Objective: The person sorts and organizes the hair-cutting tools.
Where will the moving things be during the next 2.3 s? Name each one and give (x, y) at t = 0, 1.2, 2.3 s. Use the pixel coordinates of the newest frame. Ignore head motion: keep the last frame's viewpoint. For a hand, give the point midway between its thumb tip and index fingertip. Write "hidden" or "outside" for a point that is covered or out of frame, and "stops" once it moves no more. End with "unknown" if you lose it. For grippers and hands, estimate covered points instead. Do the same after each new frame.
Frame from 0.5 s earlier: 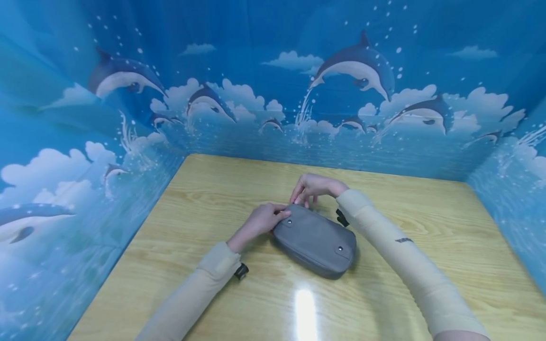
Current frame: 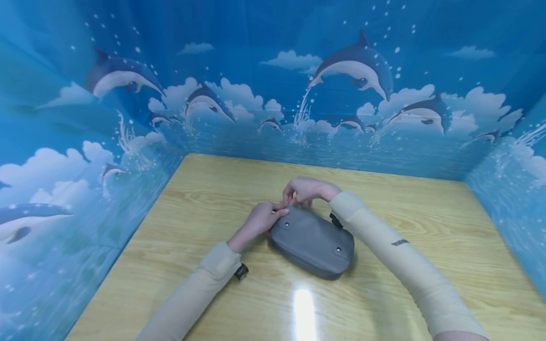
left hand: (288, 209) (286, 214) (282, 230)
right hand: (288, 206) (300, 206) (338, 249)

